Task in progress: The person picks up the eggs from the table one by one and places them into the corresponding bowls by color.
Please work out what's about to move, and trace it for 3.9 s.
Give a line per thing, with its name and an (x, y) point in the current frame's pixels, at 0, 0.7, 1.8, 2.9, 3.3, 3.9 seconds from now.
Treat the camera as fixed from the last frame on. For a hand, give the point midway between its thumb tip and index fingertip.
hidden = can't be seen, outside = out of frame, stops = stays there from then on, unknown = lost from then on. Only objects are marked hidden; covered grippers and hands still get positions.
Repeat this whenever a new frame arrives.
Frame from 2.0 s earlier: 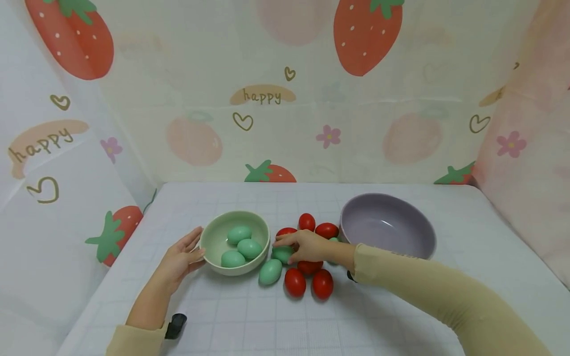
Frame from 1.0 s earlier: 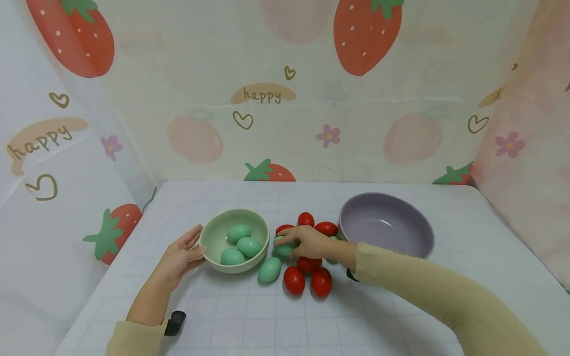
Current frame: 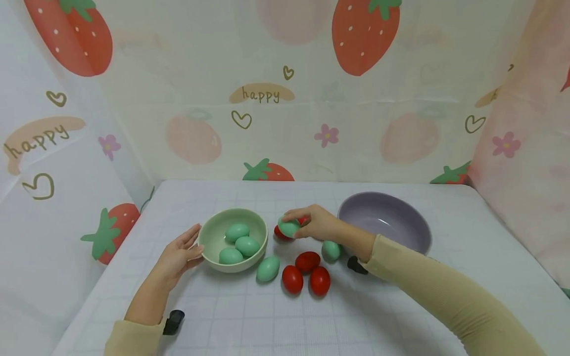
green egg: (289, 227) (277, 219) (243, 226) (222, 240) (215, 244) (215, 250)
right hand: (284, 225) (274, 218) (242, 223) (217, 233) (214, 236) (214, 241)

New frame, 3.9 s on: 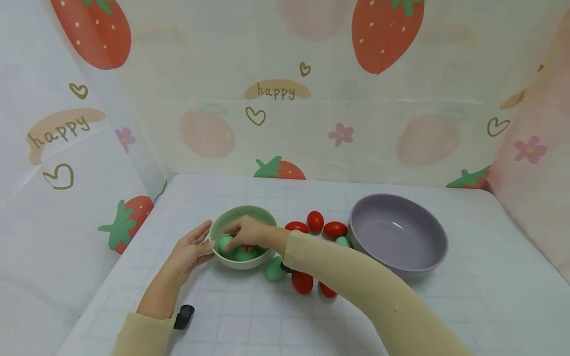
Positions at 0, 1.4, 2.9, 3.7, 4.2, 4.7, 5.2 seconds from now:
green egg: (276, 269) (276, 269) (277, 269) (286, 256) (286, 245) (273, 237) (263, 233)
right hand: (225, 236) (275, 246) (273, 264) (282, 250) (281, 239) (270, 230) (261, 226)

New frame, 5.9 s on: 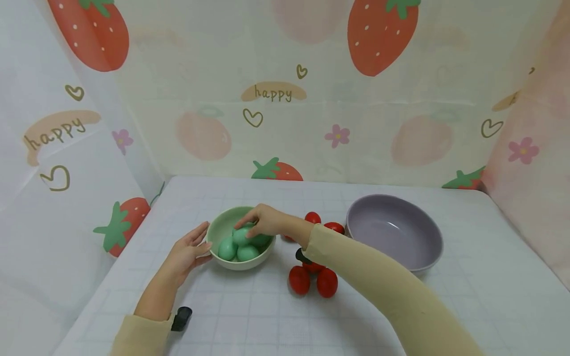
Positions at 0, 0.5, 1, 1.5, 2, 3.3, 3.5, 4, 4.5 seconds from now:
green egg: (340, 252) (340, 252) (340, 252) (340, 252) (340, 252) (342, 251) (341, 250) (339, 250) (339, 235)
right hand: (240, 228) (237, 227) (248, 222) (274, 214) (307, 218) (330, 249) (329, 250) (326, 249) (324, 236)

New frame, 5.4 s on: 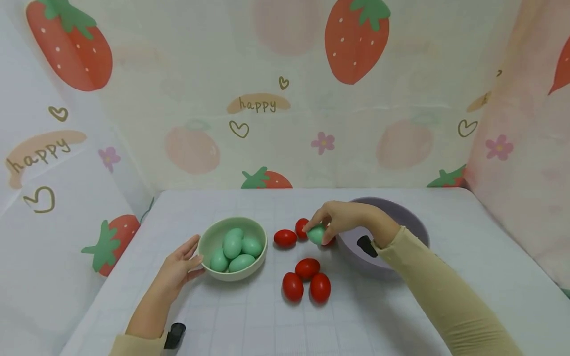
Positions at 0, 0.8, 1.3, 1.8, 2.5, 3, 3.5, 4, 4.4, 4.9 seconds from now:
green egg: (317, 234) (289, 232) (273, 231) (261, 230) (250, 234) stops
left hand: (204, 241) (204, 241) (204, 241) (204, 241) (204, 241) (203, 241) (203, 243) (199, 243) (201, 234) (227, 231)
right hand: (308, 233) (284, 233) (266, 230) (257, 228) (247, 232) (246, 233) (250, 227) (280, 217) (313, 209) (358, 196)

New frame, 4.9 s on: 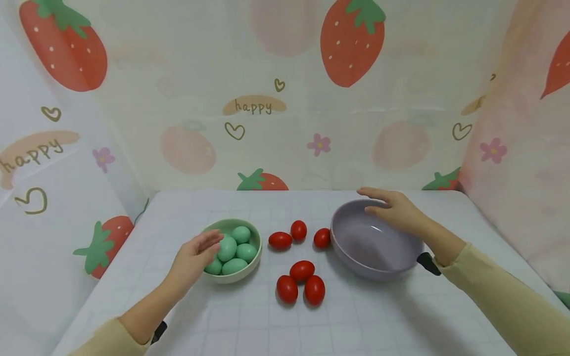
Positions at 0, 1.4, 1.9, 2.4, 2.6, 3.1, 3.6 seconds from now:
left hand: (222, 233) (281, 268) (282, 275) (291, 281) (291, 283) (290, 282) (290, 276)
right hand: (353, 199) (394, 210) stops

